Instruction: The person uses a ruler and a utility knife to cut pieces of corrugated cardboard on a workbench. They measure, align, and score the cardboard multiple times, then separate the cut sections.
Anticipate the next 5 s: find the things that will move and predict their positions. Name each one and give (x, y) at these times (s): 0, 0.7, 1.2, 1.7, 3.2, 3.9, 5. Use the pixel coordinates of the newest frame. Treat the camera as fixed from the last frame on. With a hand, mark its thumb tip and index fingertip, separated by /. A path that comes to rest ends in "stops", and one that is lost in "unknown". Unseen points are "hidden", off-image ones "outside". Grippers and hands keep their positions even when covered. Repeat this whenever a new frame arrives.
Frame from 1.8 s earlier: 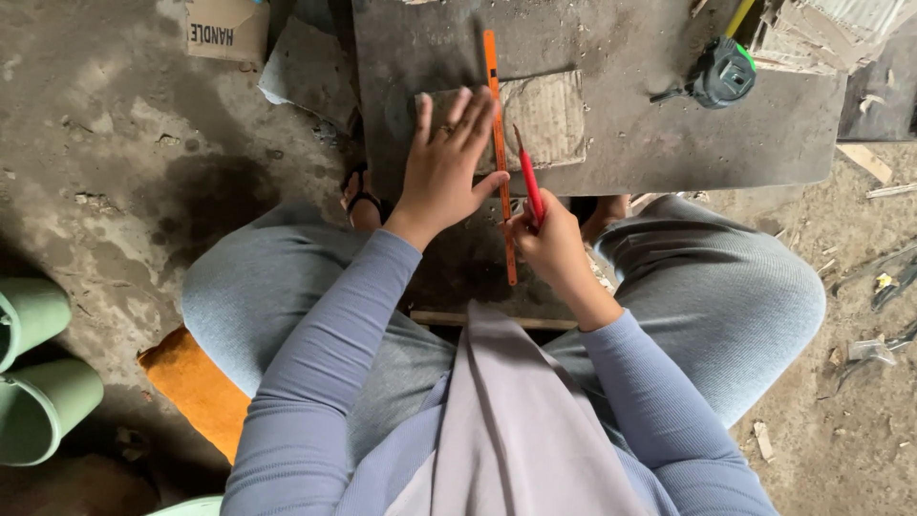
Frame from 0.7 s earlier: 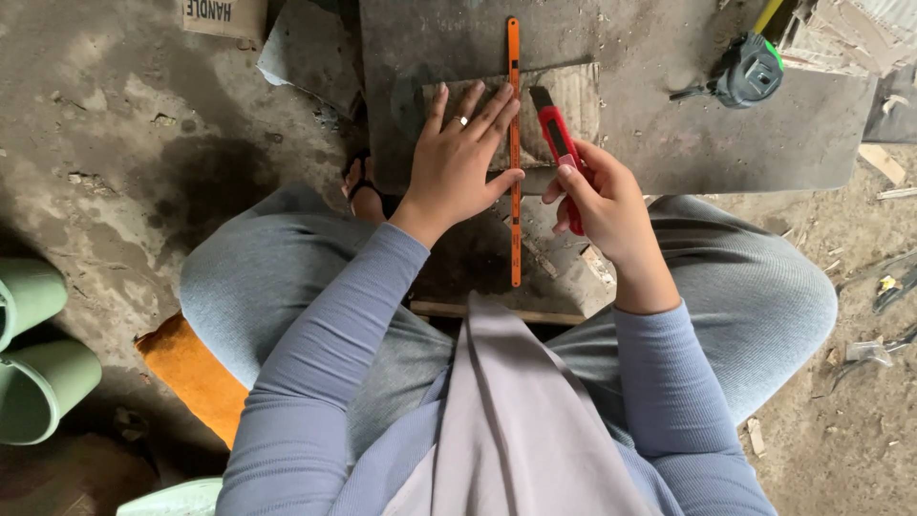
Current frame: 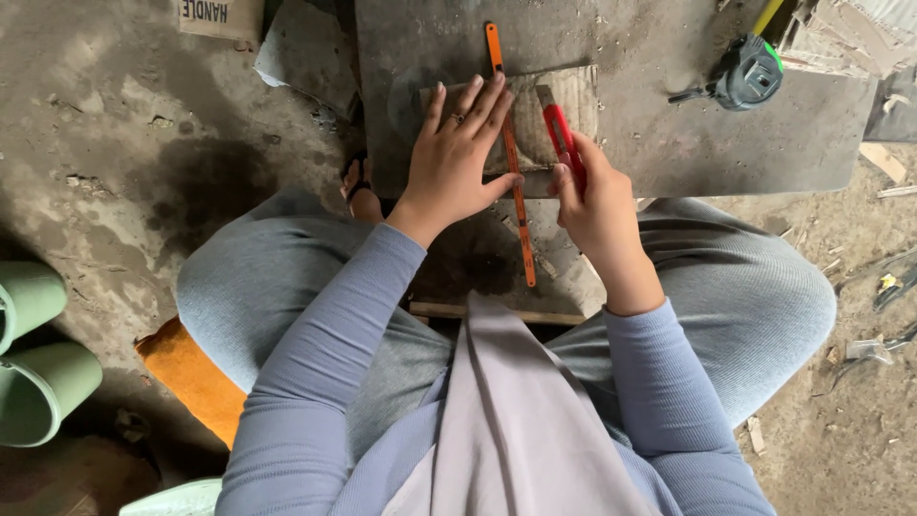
red utility knife: (566, 148) (544, 132) (544, 132) (543, 130) (520, 171) (532, 238) (519, 113)
left hand: (522, 177)/(510, 90) (522, 180)/(513, 87) (528, 182)/(516, 85) (525, 181)/(516, 84) (510, 161)/(508, 92) (513, 167)/(511, 91) (510, 171)/(505, 96)
right hand: (563, 168)/(563, 137) (543, 171)/(559, 118) (547, 186)/(564, 122) (546, 185)/(563, 123) (525, 228)/(530, 164) (546, 287)/(547, 230) (524, 162)/(528, 107)

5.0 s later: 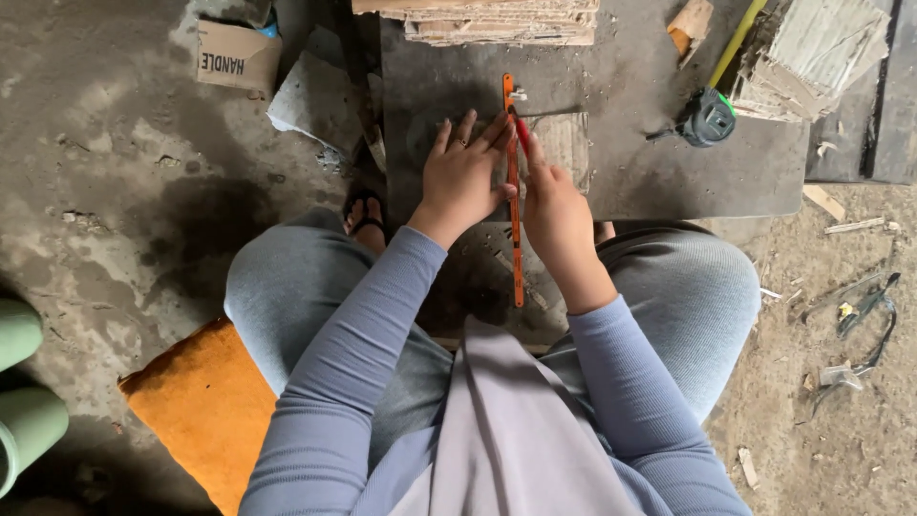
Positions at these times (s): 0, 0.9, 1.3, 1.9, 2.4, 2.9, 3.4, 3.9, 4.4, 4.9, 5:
orange hacksaw blade ruler: (513, 188) (514, 190) (514, 193) (514, 194) (516, 191) (516, 193) (517, 193) (515, 189) (514, 192) (526, 216) (512, 232)
red utility knife: (526, 142) (523, 177) (529, 238) (533, 152) (526, 157) (533, 235) (595, 120) (602, 70) (707, 73) (700, 97) (678, 96)
small worn cardboard square: (553, 151) (553, 151) (553, 151) (553, 151) (553, 151) (553, 151) (551, 154) (560, 132) (636, 121) (616, 143) (601, 143)
left hand: (515, 193)/(510, 130) (516, 194)/(509, 130) (517, 194)/(512, 130) (518, 197)/(511, 131) (518, 194)/(511, 129) (518, 193)/(513, 130) (518, 193)/(513, 129) (514, 187)/(513, 123) (513, 191)/(524, 144) (547, 273)/(549, 265) (530, 277)/(536, 272)
right hand: (530, 183)/(533, 137) (527, 228)/(530, 176) (538, 289)/(536, 235) (534, 190)/(536, 144) (525, 200)/(532, 149) (539, 283)/(537, 230) (581, 162)/(599, 157) (574, 125)/(599, 106) (660, 120)/(687, 125) (650, 140)/(668, 142) (632, 139)/(647, 142)

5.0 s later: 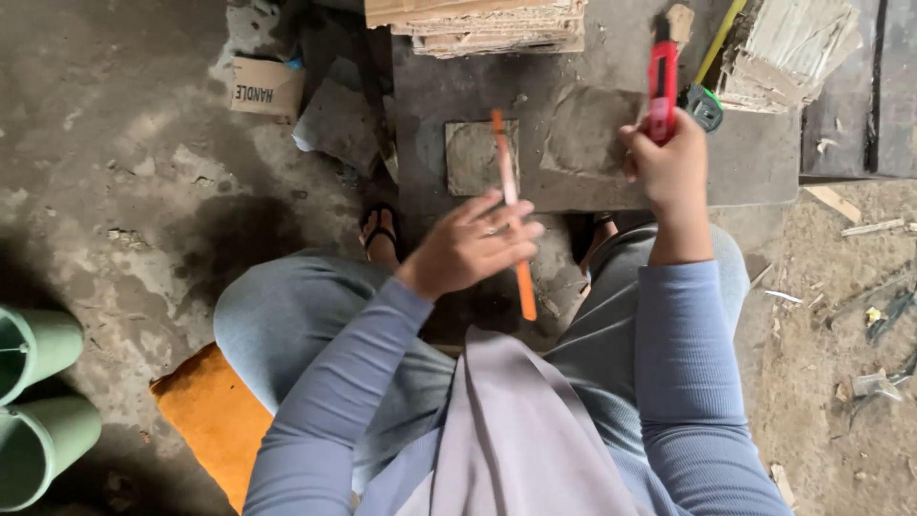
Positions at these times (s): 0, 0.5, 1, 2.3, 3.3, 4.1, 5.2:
orange hacksaw blade ruler: (513, 212) (380, 177) (422, 186) (573, 171) (421, 140) (419, 124) (511, 146)
red utility knife: (662, 86) (520, 113) (521, 131) outside outside (856, 196) (669, 123)
small worn cardboard square: (593, 132) (478, 155) (480, 156) (809, 17) (802, 38) stops
small worn cardboard square: (480, 158) (480, 158) (481, 161) (799, 27) hidden hidden hidden
brown corrugated cardboard sheet: hidden hidden hidden outside outside (681, 121) (554, 150)
left hand: (531, 253)/(537, 249) (407, 194)/(408, 193) (447, 201)/(442, 200) (597, 188)/(597, 201) (444, 148)/(453, 152) (443, 128)/(454, 131) (532, 196)/(540, 191)
right hand: (623, 129)/(637, 130) (511, 153)/(523, 145) (516, 167)/(535, 167) (842, 34)/(870, 42) outside (748, 197)/(782, 219) (642, 160)/(651, 162)

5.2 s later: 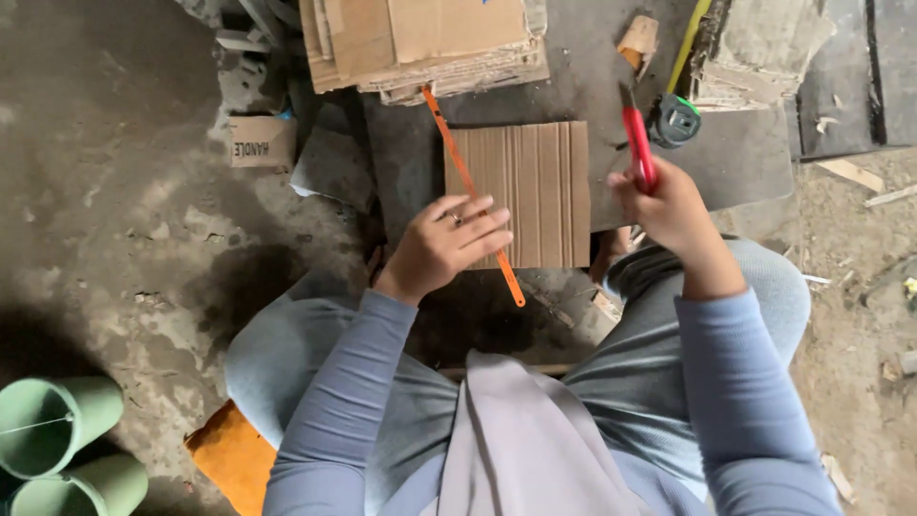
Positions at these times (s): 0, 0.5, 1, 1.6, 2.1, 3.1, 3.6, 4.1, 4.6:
orange hacksaw blade ruler: (474, 196) (508, 216) (511, 206) (497, 204) (500, 203) (506, 194) (503, 192) (506, 197) (507, 200)
red utility knife: (638, 143) (589, 217) (570, 220) (695, 109) (691, 106) (609, 176) (607, 164) stops
black and green tape measure: (675, 122) (675, 122) (675, 122) (668, 122) (659, 136) (612, 177) stops
left hand: (502, 243)/(509, 236) (526, 273)/(525, 267) (532, 252)/(533, 256) (511, 250)/(498, 197) (514, 254)/(500, 197) (511, 286)/(551, 254) (511, 276)/(532, 242) (525, 294)/(539, 248) (529, 301)/(549, 291)
right hand: (616, 183)/(626, 184) (574, 254)/(592, 256) (566, 252)/(586, 258) (674, 116)/(707, 129) (645, 136)/(674, 144) (617, 179)/(599, 166) (622, 165)/(602, 153) (619, 171)/(598, 154) (621, 180)/(602, 152)

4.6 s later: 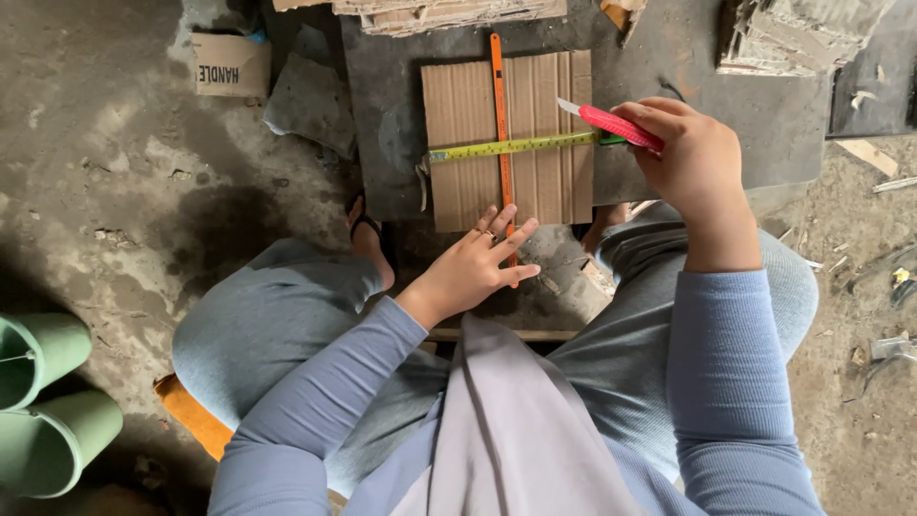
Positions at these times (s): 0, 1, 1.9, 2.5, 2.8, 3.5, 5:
red utility knife: (618, 126) (621, 130) (705, 99) (601, 166) (596, 164) (600, 150) (516, 104)
black and green tape measure: (623, 138) (624, 138) (709, 89) stops
left hand: (519, 274)/(541, 266) (511, 266)/(540, 266) (515, 196)/(500, 112) (516, 199)/(508, 113) (517, 202)/(508, 116) (519, 201)/(509, 114) (510, 195)/(508, 118)
right hand: (637, 147)/(620, 113) (645, 143)/(619, 118) (684, 122)/(688, 138) (591, 199)/(595, 210) (591, 199)/(599, 201) (590, 175)/(610, 174) (531, 175)/(528, 103)

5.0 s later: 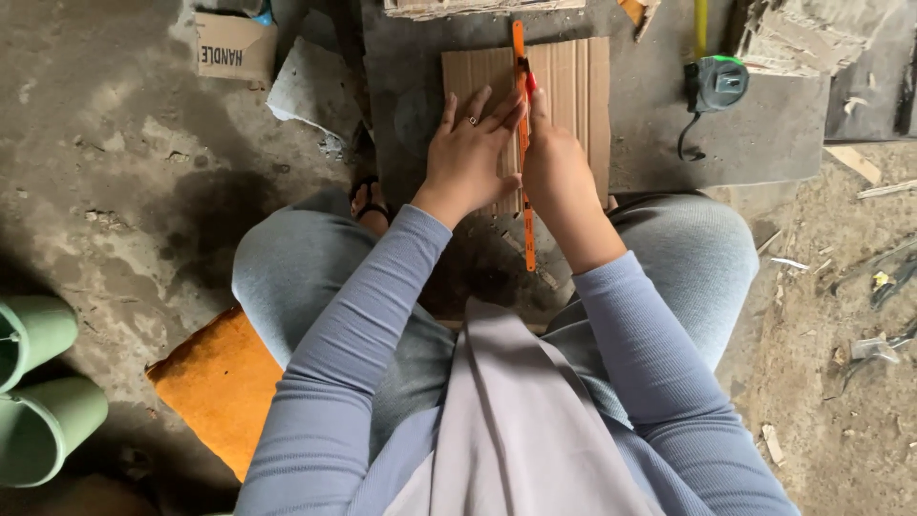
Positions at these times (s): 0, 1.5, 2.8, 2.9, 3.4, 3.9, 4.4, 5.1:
red utility knife: (532, 89) (544, 239) (527, 96) (531, 101) (535, 70) (528, 92) (545, 215) (595, 176)
left hand: (522, 179)/(524, 103) (530, 189)/(525, 113) (517, 181)/(523, 100) (523, 186)/(520, 102) (525, 185)/(521, 100) (523, 190)/(522, 103) (527, 191)/(522, 106) (522, 209)/(520, 110)
right hand: (543, 161)/(544, 88) (551, 294)/(552, 243) (544, 166)/(535, 93) (544, 154)/(539, 92) (548, 110)/(543, 57) (528, 165)/(538, 93) (552, 261)/(547, 211) (587, 200)/(575, 202)

